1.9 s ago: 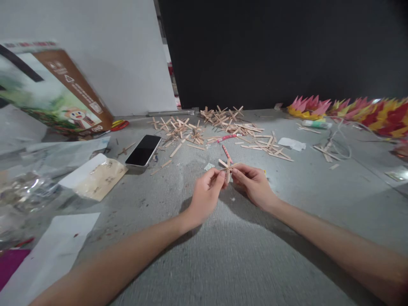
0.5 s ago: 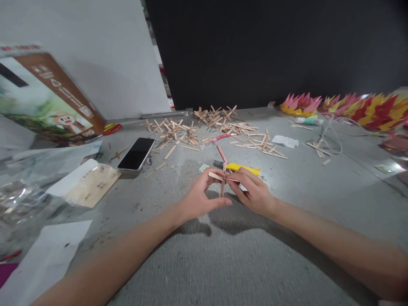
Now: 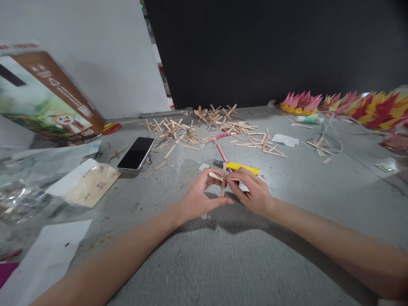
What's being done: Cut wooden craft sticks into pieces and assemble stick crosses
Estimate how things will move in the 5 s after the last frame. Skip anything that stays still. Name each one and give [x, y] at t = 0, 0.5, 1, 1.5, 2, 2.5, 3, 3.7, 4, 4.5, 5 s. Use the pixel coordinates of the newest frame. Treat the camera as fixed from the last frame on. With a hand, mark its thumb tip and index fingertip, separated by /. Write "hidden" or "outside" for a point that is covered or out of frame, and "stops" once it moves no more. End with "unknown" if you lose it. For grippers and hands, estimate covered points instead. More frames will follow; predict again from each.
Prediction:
left hand: [240, 206]/[229, 180] [227, 180]/[226, 180] [227, 181]/[226, 181] [228, 181]/[227, 183] [227, 181]/[227, 182] [224, 178]/[222, 166] [225, 176]/[226, 175] [223, 175]/[223, 176] stops
right hand: [236, 186]/[231, 183] [232, 186]/[228, 180] [233, 184]/[229, 181] [233, 186]/[228, 182] [233, 183]/[229, 180] [236, 181]/[233, 180] [231, 188]/[227, 180] [226, 191]/[225, 174] [224, 192]/[226, 178] [224, 193]/[225, 179] [224, 194]/[223, 183]

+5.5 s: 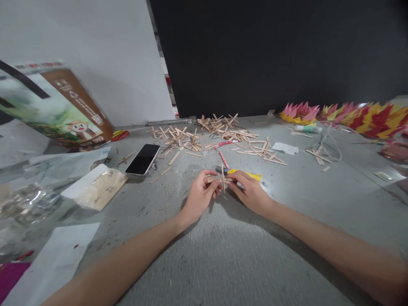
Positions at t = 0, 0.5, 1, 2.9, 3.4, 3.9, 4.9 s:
wooden stick cross: [223, 180] [226, 172] [223, 172] [220, 171] [219, 172] [211, 177] hidden
left hand: [227, 179]/[224, 178] [228, 180]/[221, 177] [229, 181]/[228, 192] unknown
right hand: [234, 186]/[231, 182] [238, 181]/[237, 180] [235, 180]/[236, 181] [234, 181]/[233, 184] [234, 182]/[233, 185] [226, 180]/[225, 183] [199, 157]/[200, 156]

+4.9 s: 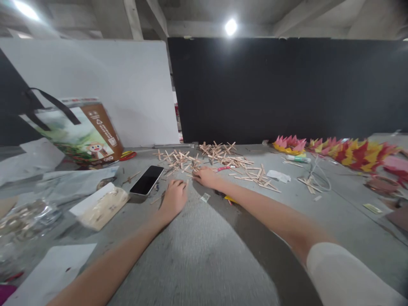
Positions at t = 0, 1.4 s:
left hand: [188, 190]/[196, 187] [195, 192]/[200, 197]
right hand: [200, 179]/[201, 178] [236, 198]/[235, 194]

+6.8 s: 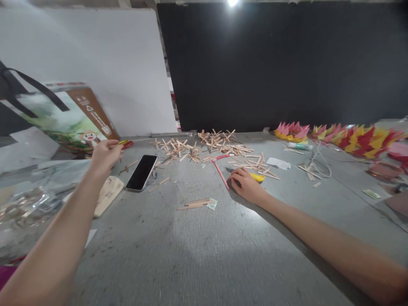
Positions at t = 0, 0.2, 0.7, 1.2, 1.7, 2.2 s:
flat wooden craft stick: [199, 201] [199, 201] [199, 201] [203, 196] [207, 191] [211, 187]
flat wooden craft stick: [196, 205] [196, 205] [196, 205] [201, 199] [205, 194] [209, 189]
left hand: [131, 145]/[126, 143] [141, 147]/[141, 144] [189, 169]/[191, 167] [210, 206]/[206, 200] [211, 192]/[212, 188] [218, 178]/[222, 177]

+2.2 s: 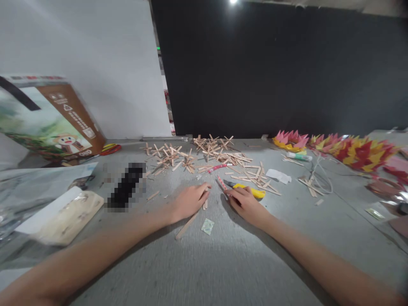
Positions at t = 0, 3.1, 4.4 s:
pink pencil: [223, 186] [271, 165] [235, 185]
flat wooden craft stick: [207, 202] [211, 194] [210, 187]
left hand: [214, 193]/[218, 191] [209, 203]/[217, 194] [207, 203]/[219, 197]
right hand: [236, 199]/[229, 197] [268, 157]/[247, 149] [229, 182]/[223, 185]

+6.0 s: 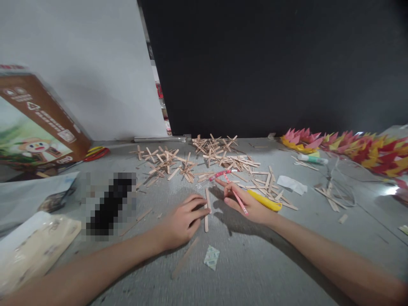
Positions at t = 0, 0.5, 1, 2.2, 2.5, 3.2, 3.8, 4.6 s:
pink pencil: [236, 196] [248, 192] [242, 195] [241, 201] [239, 204] stops
flat wooden craft stick: [207, 218] [205, 218] [204, 219] [205, 217] [205, 216] [207, 217] [204, 208] [208, 208]
left hand: [206, 218]/[219, 216] [206, 219]/[219, 216] [208, 221]/[218, 218] [208, 221]/[219, 213] [207, 222]/[221, 216] [211, 227]/[221, 221] [213, 219]/[214, 211] [211, 221]/[219, 213]
right hand: [232, 202]/[234, 202] [247, 184]/[238, 197] [241, 194]/[230, 191] [234, 199]/[229, 198] [233, 204]/[226, 204] stops

